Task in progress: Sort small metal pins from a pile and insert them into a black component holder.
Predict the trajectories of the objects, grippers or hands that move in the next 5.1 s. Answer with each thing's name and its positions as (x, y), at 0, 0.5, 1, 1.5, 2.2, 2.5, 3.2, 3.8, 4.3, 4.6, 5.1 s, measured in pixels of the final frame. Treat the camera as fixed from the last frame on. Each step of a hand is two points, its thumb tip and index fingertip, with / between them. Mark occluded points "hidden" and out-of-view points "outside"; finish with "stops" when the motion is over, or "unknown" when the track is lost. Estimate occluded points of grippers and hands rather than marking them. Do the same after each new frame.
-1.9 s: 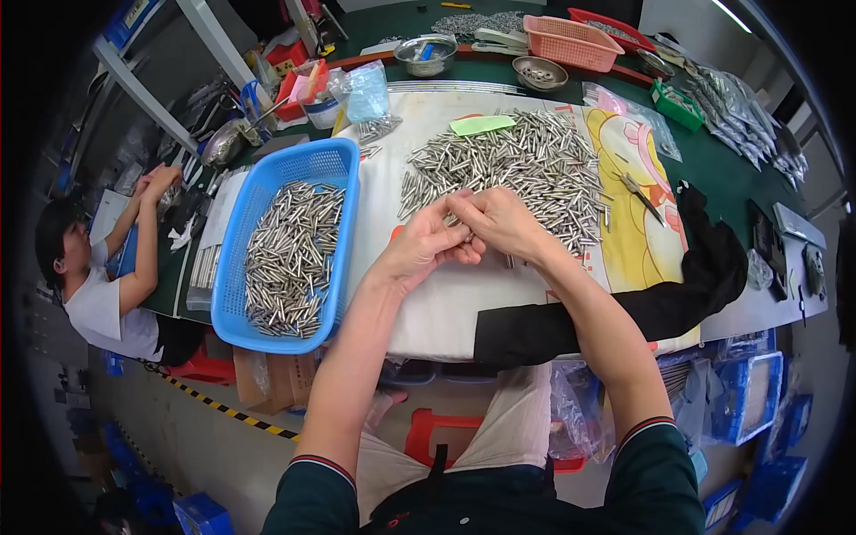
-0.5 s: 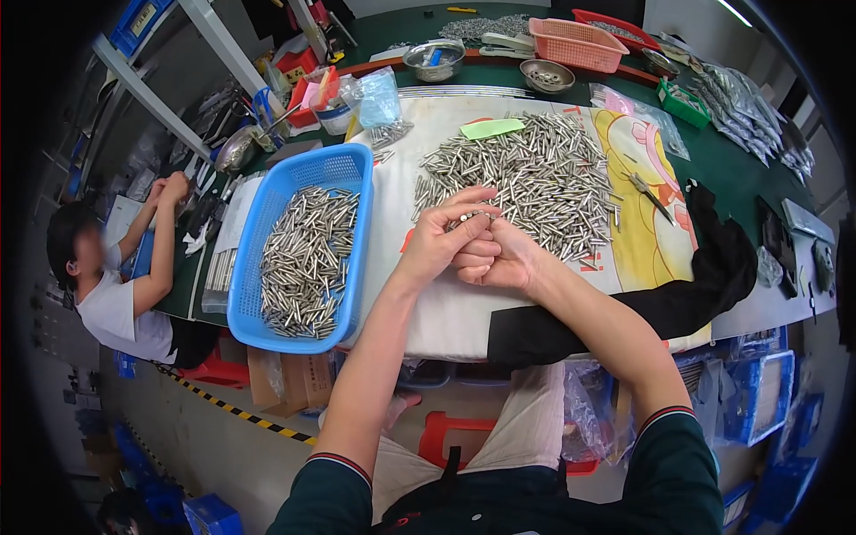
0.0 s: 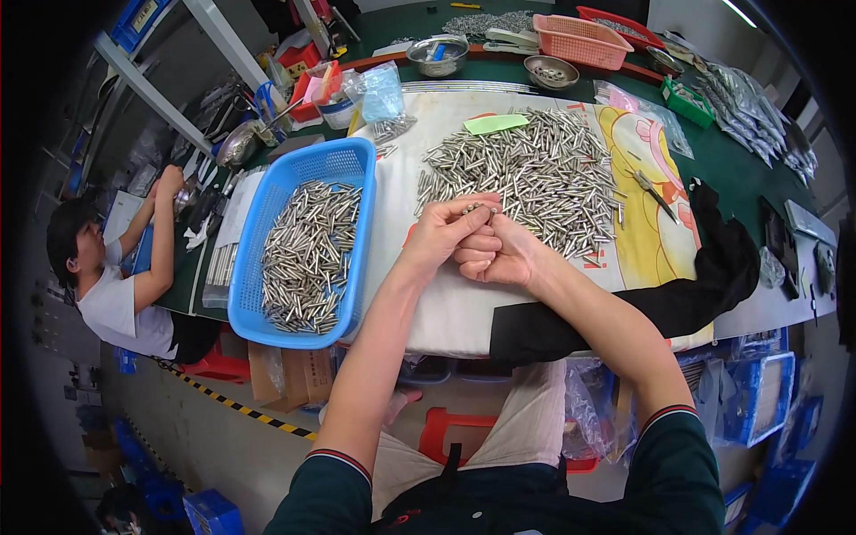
left hand: (484, 211)/(495, 210) (485, 211)/(496, 208) (480, 220)/(497, 210) (476, 220)/(497, 209) (429, 184)/(437, 178) (457, 206)/(458, 202) (451, 237)/(450, 234) (434, 238)/(434, 234) (452, 223)/(448, 223) (448, 216)/(445, 215) (433, 218)/(432, 216)
right hand: (459, 211)/(473, 225) (459, 209)/(480, 225) (460, 212)/(479, 222) (460, 211)/(481, 225) (385, 118)/(403, 147) (501, 198)/(499, 191) (482, 241)/(479, 230) (486, 234)/(489, 232) (503, 210)/(508, 205) (498, 218)/(499, 213) (487, 225)/(487, 224)

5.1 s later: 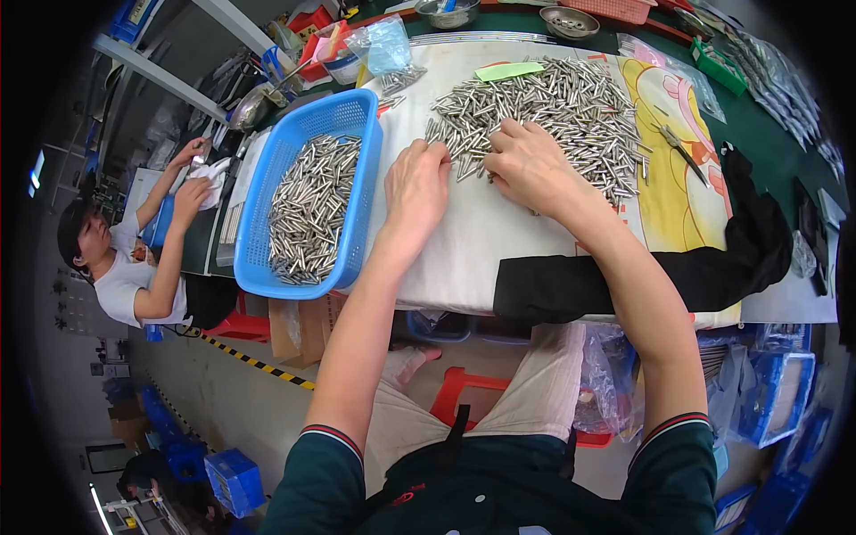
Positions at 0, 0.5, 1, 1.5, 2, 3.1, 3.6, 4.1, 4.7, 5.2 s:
left hand: (440, 165)/(439, 164) (456, 171)/(467, 164) (465, 176)/(468, 168) (467, 177)/(467, 170) (463, 143)/(464, 137) (466, 146)/(469, 137) (466, 147)/(472, 136) (466, 146)/(479, 138) (474, 158)/(483, 151) (468, 152)/(484, 153)
right hand: (498, 173)/(497, 172) (502, 176)/(503, 171) (499, 179)/(502, 178) (492, 183)/(499, 184) (492, 155)/(492, 150) (479, 152)/(477, 140) (478, 149)/(481, 144) (482, 154)/(490, 155) (490, 160)/(494, 161) (485, 154)/(496, 161)

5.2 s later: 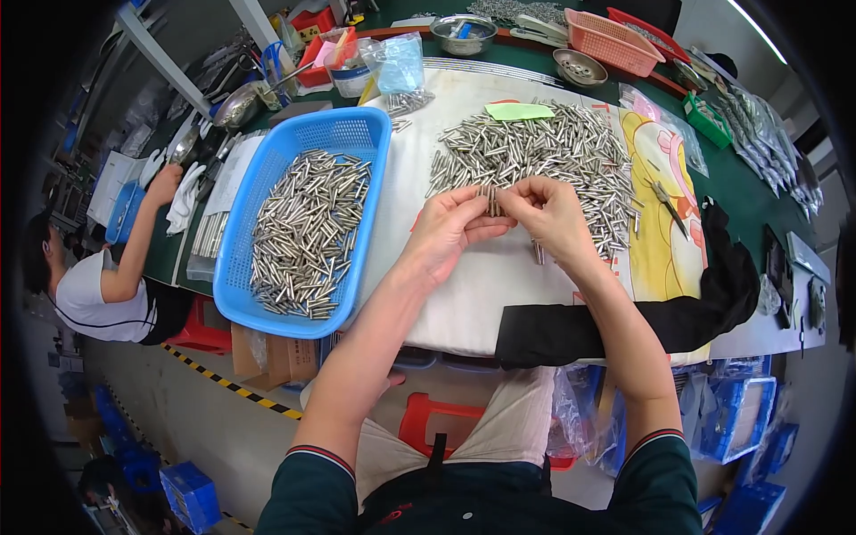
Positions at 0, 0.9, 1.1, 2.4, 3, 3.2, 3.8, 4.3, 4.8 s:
bunch of silver metal pins: (491, 201) (492, 219) hidden (492, 272) (498, 273) (501, 280) (503, 242) (513, 219) (566, 169)
left hand: (484, 196)/(498, 198) (496, 204)/(509, 212) (503, 213)/(513, 195) (480, 275)/(486, 198) (482, 277)/(500, 205) (484, 285)/(504, 210) (490, 227)/(502, 235) (490, 220)/(503, 223) (487, 213)/(498, 210)
right hand: (500, 201)/(507, 207) (490, 193)/(489, 206) (492, 199)/(495, 221) (482, 253)/(489, 256) (485, 248)/(487, 261) (487, 259)/(489, 274) (495, 217)/(503, 229) (503, 189)/(516, 220) (553, 153)/(571, 185)

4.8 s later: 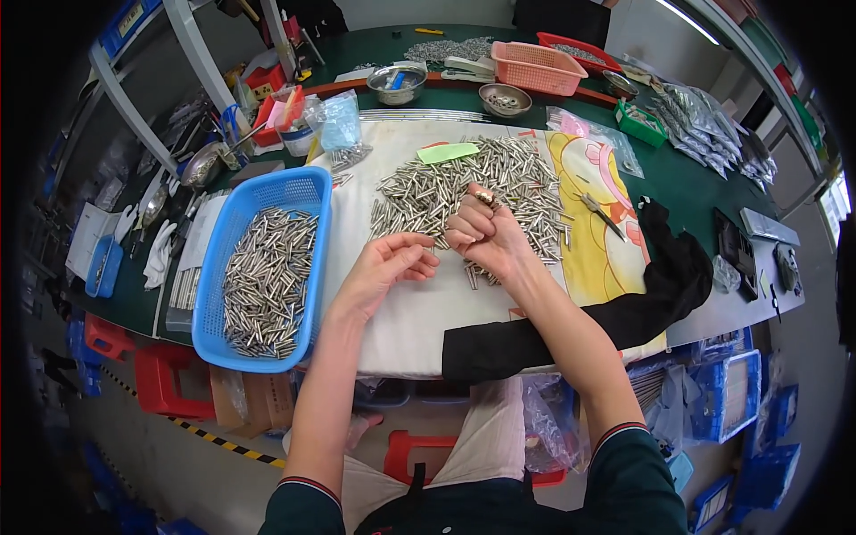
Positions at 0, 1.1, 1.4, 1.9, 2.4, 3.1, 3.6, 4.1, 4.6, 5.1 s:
bunch of silver metal pins: (484, 198) (446, 237) (442, 242) (437, 247) (436, 248) hidden hidden hidden hidden hidden
left hand: (418, 249)/(429, 245) (419, 247)/(426, 244) (418, 248)/(429, 236) (417, 248)/(424, 241) (413, 247)/(422, 239) (390, 222)/(399, 223) (416, 259)/(416, 254) (413, 262)/(414, 258) stops
right hand: (471, 186)/(489, 212) (431, 222)/(452, 251) (426, 231)/(432, 260) (423, 232)/(429, 257) (425, 228)/(427, 256) (319, 170)/(343, 186) (466, 182)/(473, 199) (438, 234)/(447, 233) (444, 250)/(446, 247) (466, 220)/(472, 217)

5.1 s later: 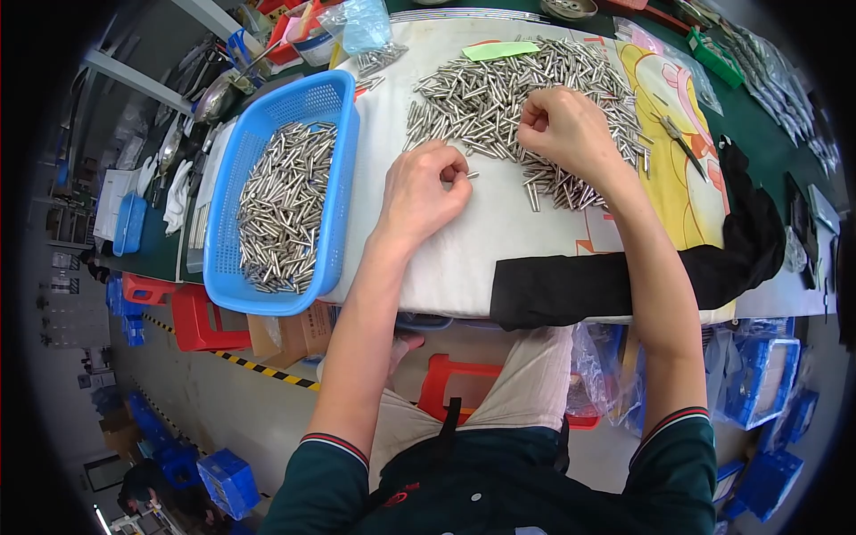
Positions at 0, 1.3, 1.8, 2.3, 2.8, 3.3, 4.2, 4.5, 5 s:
metal pliers: (683, 144) (683, 144) (683, 144) (683, 144) (687, 142) (661, 193) (578, 274) stops
pair of silver metal pins: (469, 175) (473, 154) (470, 148) (471, 145) (479, 157) (514, 265) stops
left hand: (454, 177)/(456, 174) (466, 159)/(466, 154) (462, 158)/(464, 148) (463, 153)/(467, 140) (466, 167)/(470, 156) (498, 266)/(503, 262) (497, 270)/(501, 264) (492, 265)/(498, 258) (492, 266)/(498, 257)
right hand: (527, 127)/(534, 124) (480, 161)/(485, 150) (473, 157)/(472, 144) (478, 149)/(483, 141) (658, 120)/(670, 120) (705, 123)/(686, 155) (639, 211)/(590, 258) (642, 198)/(601, 256) (643, 199)/(602, 256)

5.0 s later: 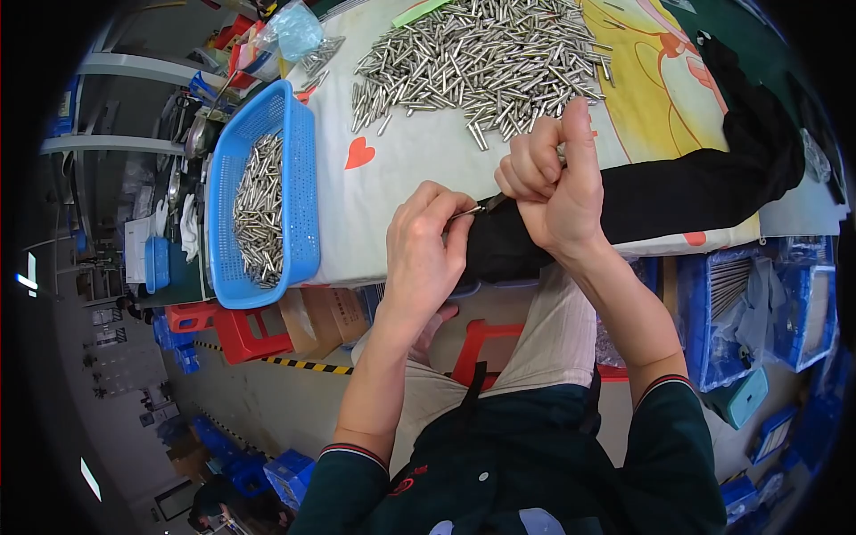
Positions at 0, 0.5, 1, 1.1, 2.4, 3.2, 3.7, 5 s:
metal pliers: (500, 198) (494, 200) (482, 205) (501, 196) (501, 215) (471, 211) (469, 157) hidden
left hand: (456, 217)/(459, 205) (457, 217)/(461, 205) (461, 220)/(464, 208) (456, 219)/(458, 208) (458, 230)/(458, 225) (464, 232)/(463, 225) (461, 235)/(460, 219) (421, 142)/(438, 93)
right hand: (581, 98)/(554, 176) (565, 101)/(543, 178) (503, 114)/(512, 183) (557, 96)/(559, 167) (542, 115)/(543, 189) (507, 122)/(518, 199) (517, 55)/(537, 140) outside/(551, 44)

